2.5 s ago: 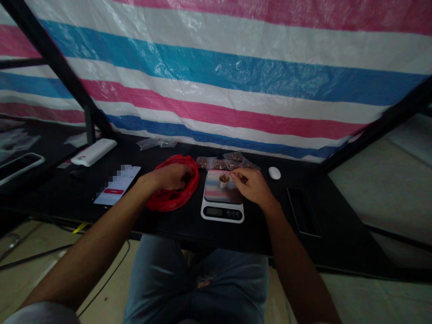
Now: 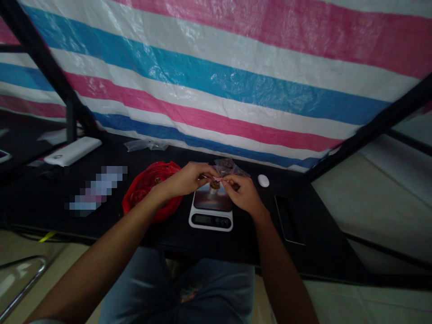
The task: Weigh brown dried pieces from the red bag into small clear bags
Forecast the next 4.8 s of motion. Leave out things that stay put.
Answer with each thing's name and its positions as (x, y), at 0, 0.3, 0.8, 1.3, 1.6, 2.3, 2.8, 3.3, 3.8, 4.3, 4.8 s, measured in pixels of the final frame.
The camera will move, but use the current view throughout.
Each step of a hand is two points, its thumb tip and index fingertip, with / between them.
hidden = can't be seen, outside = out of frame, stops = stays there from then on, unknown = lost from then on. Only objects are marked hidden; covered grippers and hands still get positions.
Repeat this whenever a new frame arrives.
left hand: (213, 179)/(220, 180) (193, 177)/(198, 179) (176, 187)/(182, 188) (177, 187)/(181, 189) (173, 184)/(175, 190) (166, 184)/(168, 185) (204, 177)/(210, 179) (213, 182)/(218, 190) (213, 182)/(219, 189) (210, 181)/(221, 183) (210, 181)/(221, 180)

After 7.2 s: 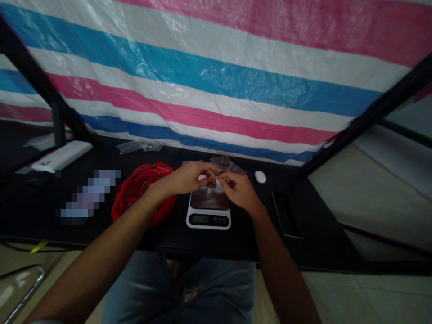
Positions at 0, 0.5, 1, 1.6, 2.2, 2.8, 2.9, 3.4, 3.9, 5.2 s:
small clear zip bag: (211, 184) (211, 184) (211, 182) (211, 183) (206, 184) (205, 185) (205, 185) (204, 184) (203, 180) (202, 176)
left hand: (213, 180)/(221, 175) (213, 180)/(220, 182) (198, 168)/(211, 164) (197, 160)/(199, 155) (195, 191)/(205, 173) (201, 193)/(208, 173) (202, 193)/(208, 173) (202, 192)/(207, 171) (203, 190)/(208, 166) (204, 183)/(192, 149)
right hand: (220, 180)/(215, 182) (220, 180)/(216, 183) (220, 180)/(216, 182) (222, 181)/(217, 181) (214, 192)/(213, 180) (212, 190)/(208, 180) (210, 191)/(205, 179) (209, 188)/(204, 181) (211, 184)/(207, 172) (214, 189)/(212, 178)

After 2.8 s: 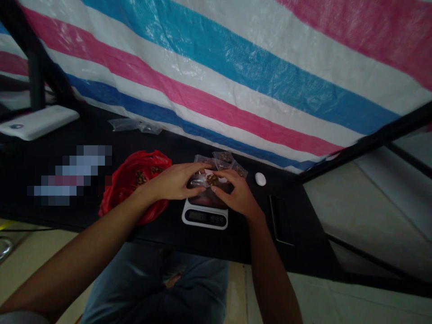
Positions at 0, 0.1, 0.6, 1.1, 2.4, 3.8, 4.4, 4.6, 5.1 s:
small clear zip bag: (206, 180) (205, 180) (205, 179) (206, 175) (205, 170) (207, 179) (207, 182) (206, 184) (189, 135)
left hand: (202, 188)/(211, 168) (202, 188)/(211, 168) (203, 187)/(211, 165) (206, 186)/(214, 161) (208, 179)/(200, 140) (209, 171)/(211, 172) (211, 178)/(214, 180) (210, 176)/(212, 178) (188, 135)/(188, 132)
right hand: (213, 187)/(211, 175) (212, 187)/(208, 174) (211, 185)/(207, 176) (215, 181)/(212, 167) (216, 186)/(215, 174) (216, 176)/(216, 181) (215, 179)/(215, 183) (215, 180)/(214, 183) (242, 165)/(241, 165)

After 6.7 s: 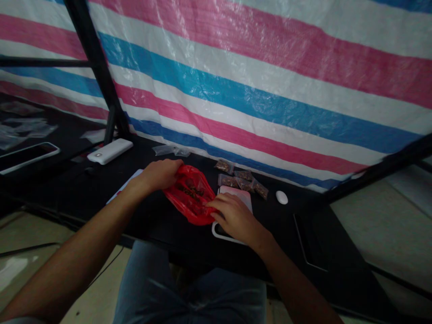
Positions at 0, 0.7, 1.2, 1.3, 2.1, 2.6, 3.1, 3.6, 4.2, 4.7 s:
red plastic bag: (190, 193) (189, 204) (186, 195) (186, 195) (185, 201) (181, 204) (178, 203) (184, 202) (188, 205) (189, 199)
left hand: (177, 174)/(181, 170) (177, 183)/(187, 180) (169, 178)/(174, 175) (169, 179)/(173, 175) (192, 214)/(199, 201) (172, 198)/(161, 187) (165, 195)/(172, 187) (161, 186)/(161, 177) (182, 201)/(193, 198) (174, 219)/(180, 197)
right hand: (211, 212)/(205, 208) (201, 229)/(207, 214) (202, 225)/(200, 225) (202, 225)/(200, 226) (219, 208)/(217, 210) (202, 208)/(202, 209) (196, 206)/(190, 206) (202, 214)/(196, 195) (196, 204)/(192, 197) (204, 218)/(203, 203)

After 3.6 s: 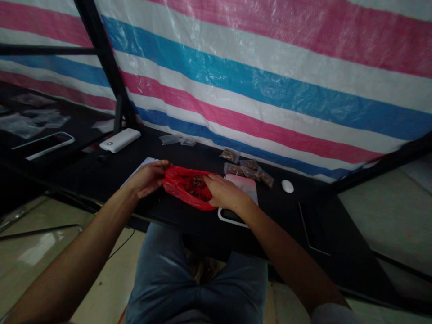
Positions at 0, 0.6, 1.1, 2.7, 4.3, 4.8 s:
left hand: (170, 172)/(169, 164) (189, 186)/(200, 184) (182, 203)/(187, 184) unknown
right hand: (209, 200)/(203, 182) (202, 190)/(199, 184) (211, 204)/(209, 189) (212, 194)/(212, 194) (206, 203)/(202, 192) (209, 194)/(204, 199)

